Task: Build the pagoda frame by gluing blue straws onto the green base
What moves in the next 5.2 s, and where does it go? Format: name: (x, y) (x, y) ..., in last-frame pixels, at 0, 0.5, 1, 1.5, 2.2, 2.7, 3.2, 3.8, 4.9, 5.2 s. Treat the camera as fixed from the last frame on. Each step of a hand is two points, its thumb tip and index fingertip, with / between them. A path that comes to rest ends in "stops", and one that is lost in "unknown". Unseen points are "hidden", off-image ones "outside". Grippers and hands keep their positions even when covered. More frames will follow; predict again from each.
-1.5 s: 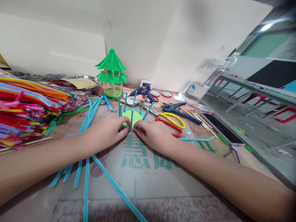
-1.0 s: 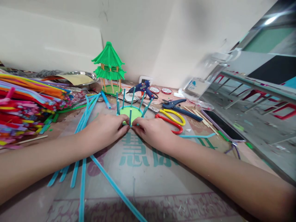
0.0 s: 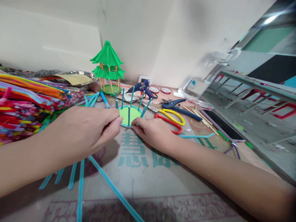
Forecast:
green round base with blue posts: (129, 117) (129, 116) (130, 116) (129, 116) (132, 114) (133, 114) (130, 105) (133, 111) (123, 101) (119, 98)
scissors with red and yellow handles: (165, 116) (165, 116) (165, 116) (165, 116) (165, 116) (165, 116) (165, 116) (165, 116) (161, 114) (168, 107)
left hand: (120, 122)/(107, 132) (125, 127)/(125, 124) (126, 127)/(126, 125) (112, 125)/(109, 130) (120, 114)/(119, 108) (122, 113)/(125, 112) (124, 112)/(123, 110) (120, 108)/(119, 113) (116, 107)/(115, 107) (117, 107)/(116, 110)
right hand: (133, 127)/(134, 125) (133, 126)/(133, 125) (132, 126)/(133, 125) (134, 127)/(134, 126) (138, 124)/(138, 125) (138, 122)/(137, 123) (147, 109)/(149, 119) (146, 106)/(150, 121) (167, 118)/(157, 105) (166, 111)/(165, 103)

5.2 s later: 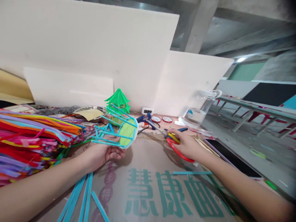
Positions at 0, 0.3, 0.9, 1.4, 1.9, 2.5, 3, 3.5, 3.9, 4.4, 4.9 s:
green round base with blue posts: (127, 133) (128, 133) (130, 136) (132, 138) (135, 143) (136, 148) (137, 147) (134, 143) (129, 147) (128, 153) (128, 153)
scissors with red and yellow handles: (171, 138) (178, 141) (177, 145) (176, 148) (173, 150) (169, 152) (167, 155) (180, 139) (169, 144) (170, 150) (170, 150)
short blue pipe cleaner offcut: hidden hidden hidden hidden hidden hidden hidden (125, 178) (125, 178) (125, 178) (181, 217)
left hand: (125, 141)/(124, 144) (124, 143)/(122, 146) (124, 144)/(122, 146) (124, 143)/(124, 147) (125, 148)/(126, 153) (129, 149)/(129, 149) (128, 150)/(126, 154) (126, 144)/(123, 150) (118, 143)/(116, 145) (117, 160)/(109, 157) (107, 141)/(108, 140)
right hand: (170, 142)/(167, 134) (172, 153)/(171, 138) (170, 156)/(172, 142) (169, 157)/(169, 141) (167, 157)/(167, 140) (163, 157)/(164, 140) (162, 160)/(163, 144) (169, 145)/(171, 130) (169, 146)/(167, 136) (131, 187)/(134, 178) (174, 218)/outside

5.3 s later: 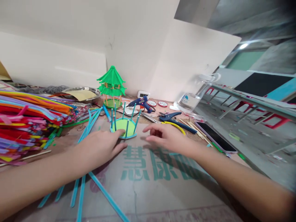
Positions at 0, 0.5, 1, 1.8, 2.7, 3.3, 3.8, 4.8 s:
green round base with blue posts: (123, 128) (125, 129) (131, 131) stops
left hand: (124, 143)/(122, 134) (122, 141)/(121, 136) (124, 141)/(118, 142) (126, 140)/(119, 139) (128, 143)/(128, 143) (127, 145)/(126, 144) (125, 144)/(125, 144) (127, 141)/(126, 141)
right hand: (145, 139)/(143, 134) (136, 141)/(136, 137) (133, 146)/(135, 141) (134, 141)/(134, 141) (134, 143)/(133, 142) (141, 140)/(138, 141) (151, 124)/(151, 130) (140, 138)/(141, 141)

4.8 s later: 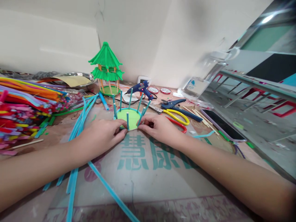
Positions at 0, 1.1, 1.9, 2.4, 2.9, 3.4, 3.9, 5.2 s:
right hand: (139, 127)/(141, 129) (131, 131)/(129, 127) stops

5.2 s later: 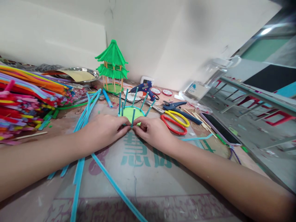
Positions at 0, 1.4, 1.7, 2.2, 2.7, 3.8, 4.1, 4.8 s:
right hand: (134, 128)/(132, 126) (159, 157)/(149, 152) (138, 129)/(136, 123) (133, 129)/(132, 125) (134, 128)/(132, 126) (145, 125)/(142, 123) (165, 100)/(167, 107) (139, 130)/(134, 130)

